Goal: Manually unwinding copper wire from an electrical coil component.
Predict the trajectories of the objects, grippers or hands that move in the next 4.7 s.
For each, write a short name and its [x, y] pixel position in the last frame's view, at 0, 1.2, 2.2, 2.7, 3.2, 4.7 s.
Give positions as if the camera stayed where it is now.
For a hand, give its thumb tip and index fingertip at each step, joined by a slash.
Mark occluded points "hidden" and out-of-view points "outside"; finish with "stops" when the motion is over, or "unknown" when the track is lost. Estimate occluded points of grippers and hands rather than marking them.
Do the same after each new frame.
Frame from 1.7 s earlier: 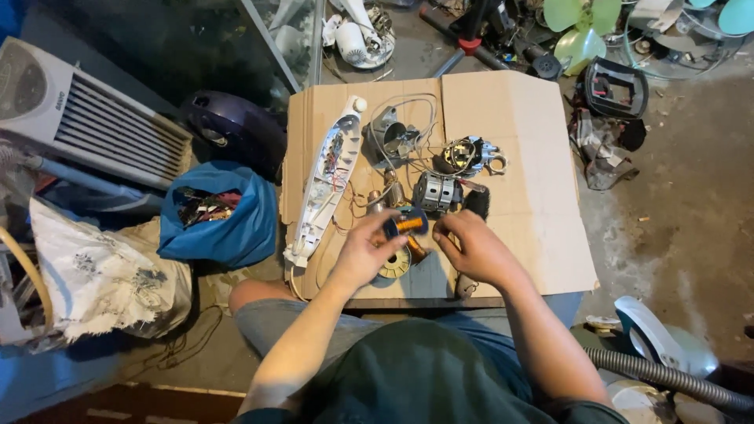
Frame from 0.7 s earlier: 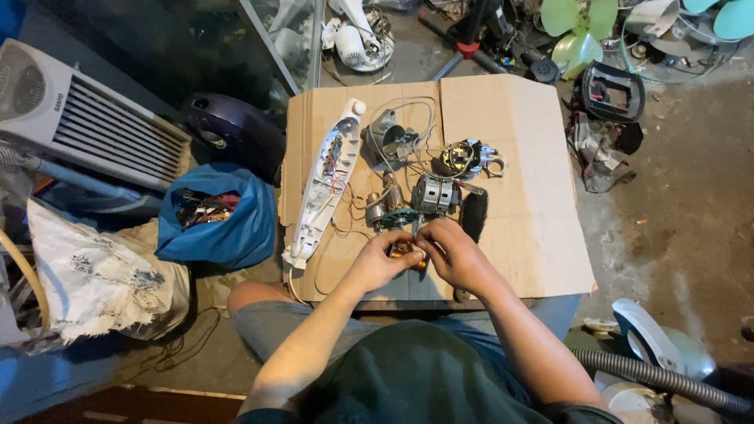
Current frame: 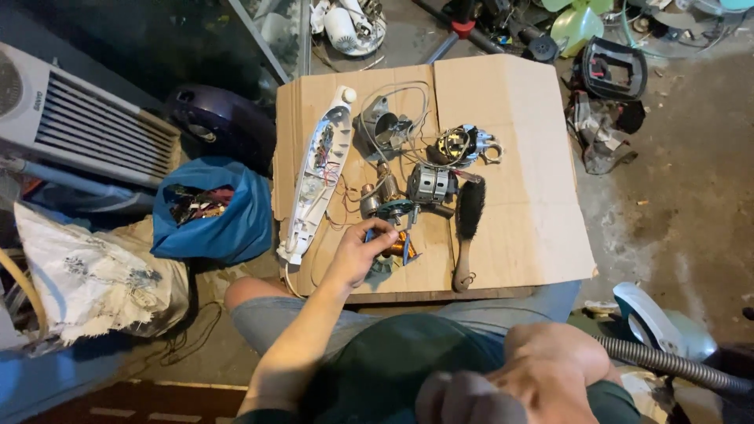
blue spool of copper wire: [392, 243] [405, 252] [411, 240] [395, 218] [391, 210] [412, 240]
left hand: [392, 237]/[394, 236] [413, 249]/[408, 243] [403, 247]/[394, 218] [390, 230]/[386, 199] [388, 223]/[376, 194] [402, 254]/[400, 221]
right hand: [484, 340]/[462, 341] [419, 230]/[405, 227] [431, 223]/[426, 219] [427, 238]/[427, 238] [416, 249]/[417, 248] [430, 214]/[428, 210]

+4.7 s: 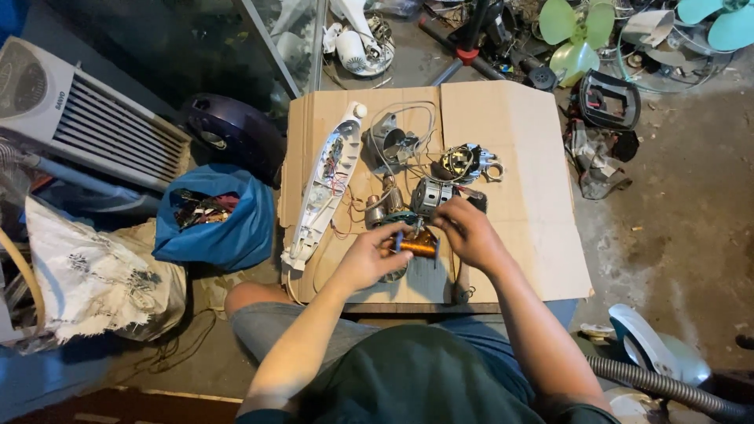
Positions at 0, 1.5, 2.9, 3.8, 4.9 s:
blue spool of copper wire: [417, 247] [402, 225] [420, 252] [421, 248] [411, 240]
left hand: [408, 261]/[407, 228] [396, 236]/[396, 209] [412, 260]/[416, 234] [414, 259]/[413, 228] [405, 245]/[402, 219]
right hand: [437, 222]/[434, 218] [433, 246]/[431, 239] [439, 227]/[435, 227] [438, 239]/[435, 236] [439, 239]/[439, 242]

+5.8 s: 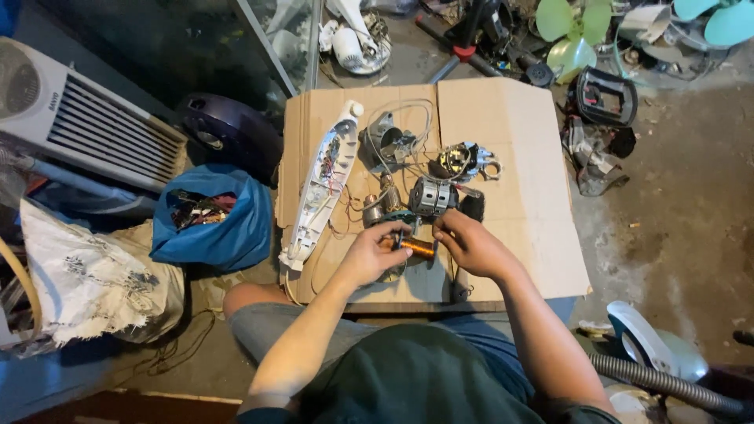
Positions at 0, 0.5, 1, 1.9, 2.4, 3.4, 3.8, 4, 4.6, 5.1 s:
blue spool of copper wire: [417, 245] [414, 239] [407, 231] [406, 230] [404, 235] [425, 250] [413, 237] [412, 223] [411, 225] [415, 235]
left hand: [408, 257]/[405, 230] [409, 251]/[406, 223] [404, 241]/[399, 217] [400, 234]/[396, 213] [396, 237]/[397, 225] [414, 265]/[414, 228] [413, 255]/[404, 218] [410, 243]/[395, 217] [414, 239]/[401, 216] [410, 254]/[400, 222]
right hand: [437, 235]/[438, 237] [433, 235]/[438, 234] [433, 243]/[438, 241] [433, 229]/[430, 232] [433, 234]/[429, 231] [428, 263]/[431, 246] [424, 253]/[418, 236] [418, 250]/[414, 238] [425, 256]/[420, 251] [438, 236]/[437, 232]

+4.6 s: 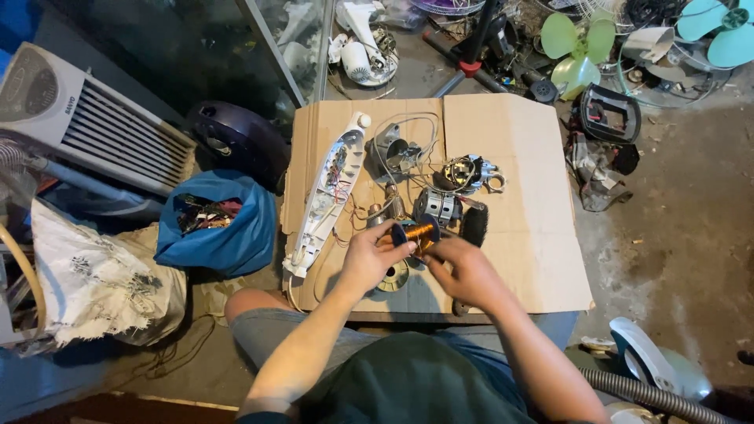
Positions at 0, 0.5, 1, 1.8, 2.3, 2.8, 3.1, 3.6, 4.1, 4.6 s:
blue spool of copper wire: [416, 232] [419, 242] [422, 262] [414, 232] [415, 235] [414, 244] [420, 238] [413, 232] stops
left hand: [418, 246]/[405, 223] [414, 260]/[405, 229] [417, 282]/[414, 248] [412, 245]/[401, 223] [400, 234]/[400, 224] [413, 259]/[406, 227] [405, 239]/[406, 222] [401, 233]/[400, 221] [401, 233]/[395, 225] [404, 239]/[398, 223]
right hand: [429, 263]/[424, 257] [442, 244]/[441, 239] [440, 240]/[438, 239] [428, 263]/[426, 261] [420, 267]/[415, 263] [431, 252]/[428, 246] [431, 266]/[424, 265] [428, 270]/[430, 275] [423, 272]/[422, 278] [422, 278]/[421, 282]

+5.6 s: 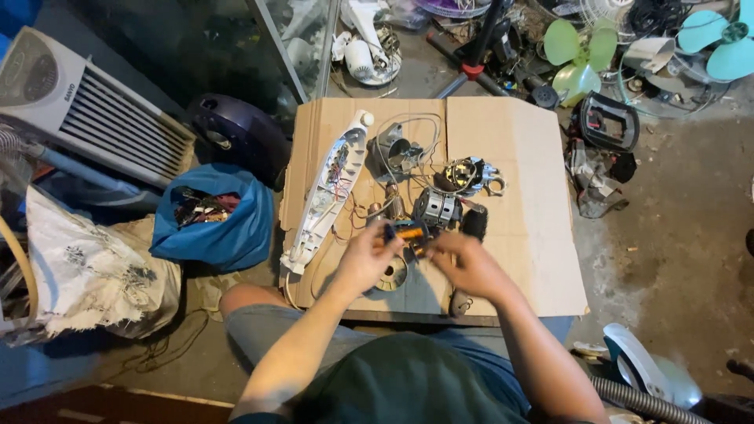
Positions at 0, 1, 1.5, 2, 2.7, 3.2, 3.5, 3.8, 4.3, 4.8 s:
blue spool of copper wire: [408, 233] [404, 231] [418, 245] [409, 236] [404, 234] [403, 225] [407, 238] [426, 278] [418, 248] [404, 232]
left hand: [402, 241]/[393, 222] [393, 230]/[392, 219] [407, 248]/[408, 225] [403, 241]/[406, 223] [403, 244]/[392, 231] [397, 232]/[393, 219] [406, 247]/[395, 237] [412, 285]/[416, 263] [406, 257]/[397, 239] [395, 244]/[389, 223]
right hand: [432, 257]/[425, 256] [432, 269]/[425, 273] [438, 260]/[432, 262] [433, 267]/[424, 265] [441, 254]/[436, 249] [437, 262]/[431, 263] [449, 243]/[444, 237] [445, 240]/[439, 237] [446, 244]/[443, 239] [442, 257]/[437, 256]

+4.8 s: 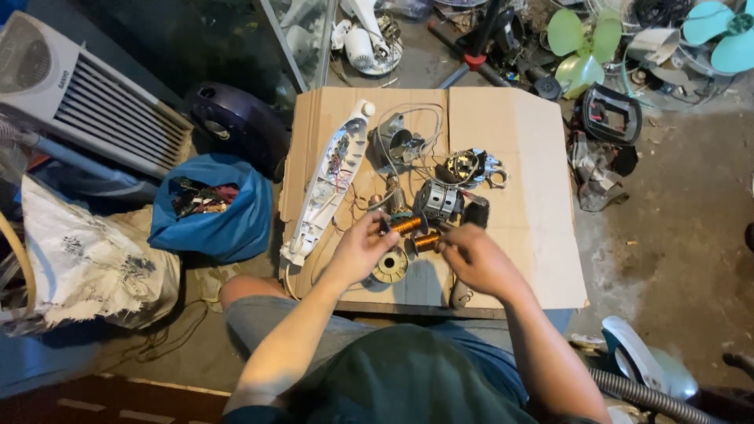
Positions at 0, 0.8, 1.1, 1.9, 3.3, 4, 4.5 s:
blue spool of copper wire: [405, 225] [411, 239] [422, 260] [414, 242] [423, 264] [411, 233] [415, 235]
left hand: [396, 237]/[390, 216] [399, 255]/[398, 235] [405, 261]/[412, 250] [405, 244]/[405, 232] [407, 267]/[411, 250] [401, 243]/[398, 226] [399, 242]/[398, 229]
right hand: [444, 250]/[439, 250] [447, 236]/[444, 232] [444, 239]/[437, 234] [438, 259]/[434, 259] [449, 240]/[442, 236] [445, 254]/[440, 251] [447, 261]/[443, 263]

